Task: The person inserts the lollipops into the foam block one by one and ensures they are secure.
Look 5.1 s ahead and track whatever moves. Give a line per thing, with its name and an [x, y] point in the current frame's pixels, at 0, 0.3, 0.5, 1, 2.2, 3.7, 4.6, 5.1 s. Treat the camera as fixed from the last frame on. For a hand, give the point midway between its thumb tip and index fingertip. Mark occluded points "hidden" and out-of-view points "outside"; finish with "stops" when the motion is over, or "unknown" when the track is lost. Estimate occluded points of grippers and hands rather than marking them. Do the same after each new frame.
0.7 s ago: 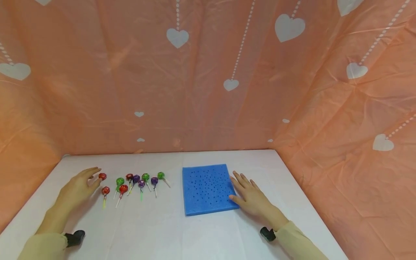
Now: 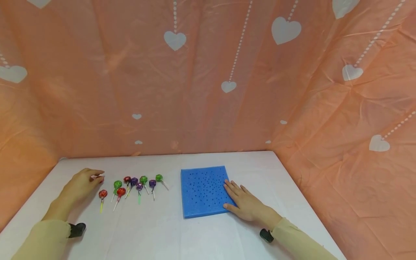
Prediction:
red lollipop: [98, 178] [97, 178] [97, 178] [97, 178] [135, 162] [182, 162] [188, 169] [188, 169]
left hand: [100, 178] [101, 179] [100, 180] [100, 178] [136, 159] [181, 161] [188, 169] [187, 169]

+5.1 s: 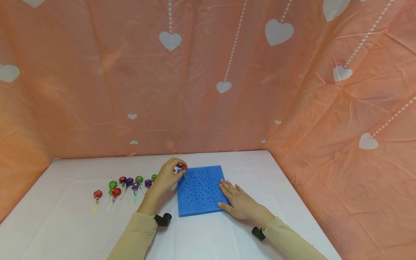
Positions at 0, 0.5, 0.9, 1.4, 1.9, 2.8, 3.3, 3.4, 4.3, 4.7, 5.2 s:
green lollipop: [154, 178] [154, 178] [154, 178] [154, 178] [154, 178] [157, 178] [159, 173] [161, 171] [179, 159] [187, 160] [189, 164]
left hand: [183, 168] [181, 166] [169, 164] [153, 167] [153, 174] [156, 177] [159, 171] [160, 169] [177, 158] [186, 161] [188, 165]

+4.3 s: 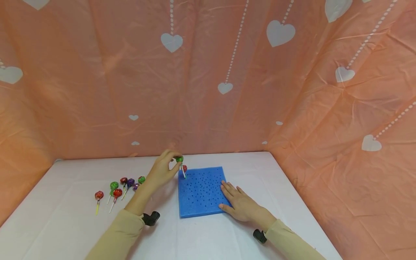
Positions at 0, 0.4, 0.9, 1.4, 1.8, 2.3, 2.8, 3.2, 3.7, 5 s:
green lollipop: [180, 160] [188, 162] [191, 166] [191, 167] [191, 170] stops
left hand: [178, 160] [187, 162] [189, 166] [190, 169] [189, 171] [190, 171] [188, 168] [174, 164] [155, 172] [150, 184]

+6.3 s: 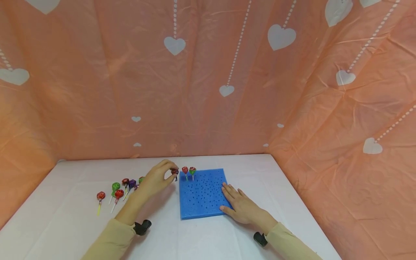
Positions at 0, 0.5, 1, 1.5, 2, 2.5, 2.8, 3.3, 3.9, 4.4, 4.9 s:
purple lollipop: [175, 173] [187, 168] [196, 166] [200, 166] stops
left hand: [174, 173] [186, 168] [194, 166] [198, 167] [200, 167] stops

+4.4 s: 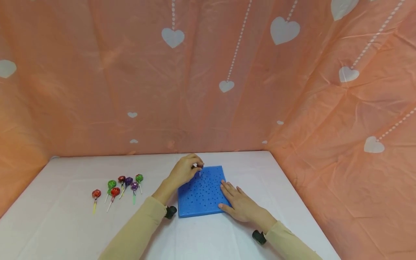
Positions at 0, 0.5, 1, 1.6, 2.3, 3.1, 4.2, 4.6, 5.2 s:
left hand: [199, 167] [200, 167] [202, 167] [200, 168] [199, 168] [200, 165] [142, 161] [138, 175] [140, 177]

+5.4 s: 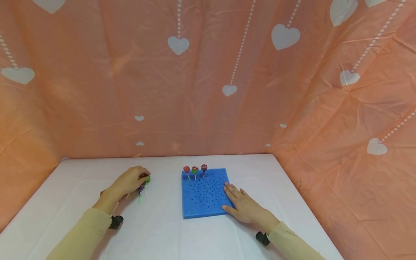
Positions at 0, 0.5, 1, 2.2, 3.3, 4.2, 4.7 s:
green lollipop: [147, 180] [153, 175] [158, 173] [185, 161] [208, 163] [211, 166] [210, 169]
left hand: [146, 178] [152, 175] [158, 173] [184, 161] [208, 164] [211, 168] [210, 171]

